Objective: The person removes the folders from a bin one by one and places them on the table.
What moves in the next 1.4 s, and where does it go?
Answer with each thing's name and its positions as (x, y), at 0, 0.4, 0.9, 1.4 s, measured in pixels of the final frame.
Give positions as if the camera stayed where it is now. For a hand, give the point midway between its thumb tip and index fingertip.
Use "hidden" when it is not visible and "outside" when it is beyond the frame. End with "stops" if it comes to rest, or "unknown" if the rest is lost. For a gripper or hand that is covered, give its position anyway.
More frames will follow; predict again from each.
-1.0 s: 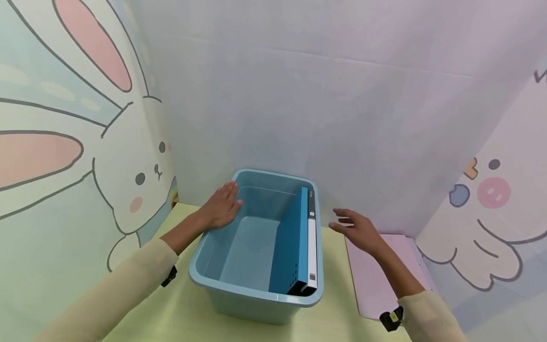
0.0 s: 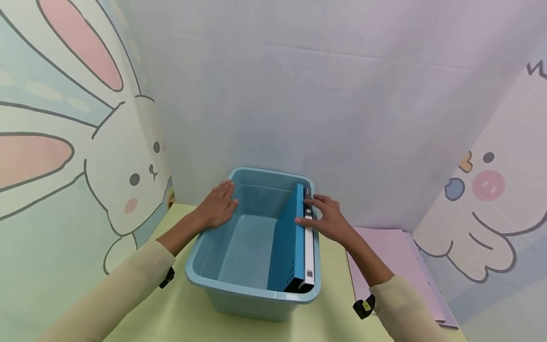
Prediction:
right hand: (303, 211) (295, 209) (280, 207) (274, 208)

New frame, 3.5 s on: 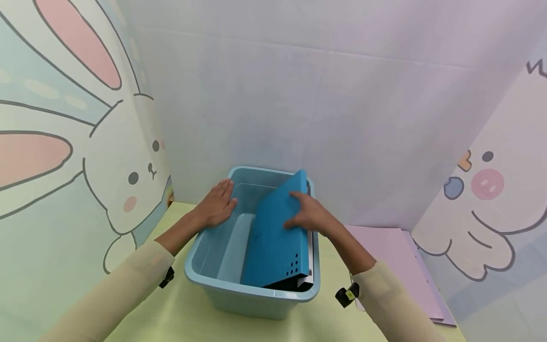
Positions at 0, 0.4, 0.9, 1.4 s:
blue folder: (276, 235) (277, 232) (280, 230) (291, 226)
right hand: (289, 209) (294, 206) (304, 205) (317, 206)

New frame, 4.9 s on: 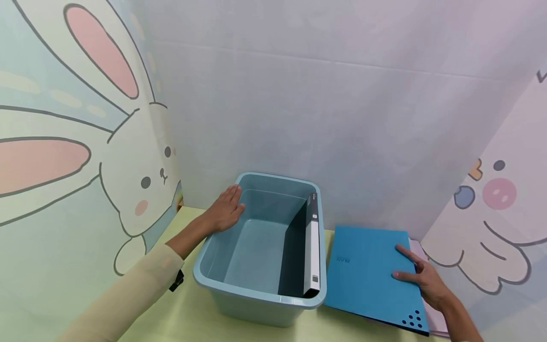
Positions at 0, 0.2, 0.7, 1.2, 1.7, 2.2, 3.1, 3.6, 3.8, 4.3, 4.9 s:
right hand: (400, 263) (398, 268) (396, 265) (403, 274) (389, 274) (355, 283) (365, 285) (363, 278) (360, 270) (346, 244) (325, 223)

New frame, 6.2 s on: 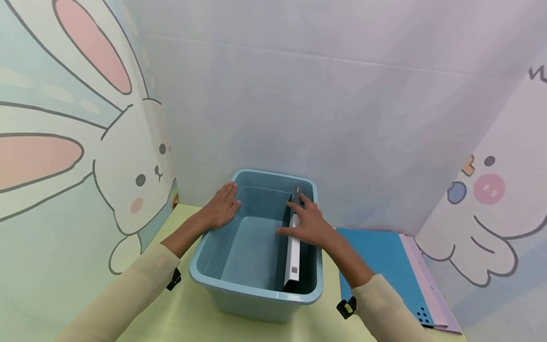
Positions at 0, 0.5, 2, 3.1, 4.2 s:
black folder with white spine label: hidden (290, 244) (293, 244) (293, 238) (329, 223)

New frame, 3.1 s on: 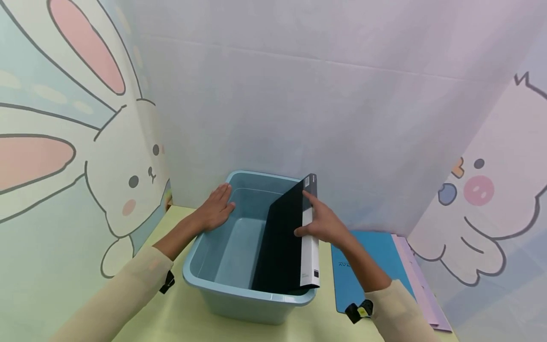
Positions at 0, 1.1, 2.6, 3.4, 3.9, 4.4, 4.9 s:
black folder with white spine label: (286, 239) (322, 224) (380, 249) (361, 271) (359, 271) stops
right hand: (300, 212) (353, 200) (415, 238) (385, 251) (383, 256) (382, 263) (382, 265)

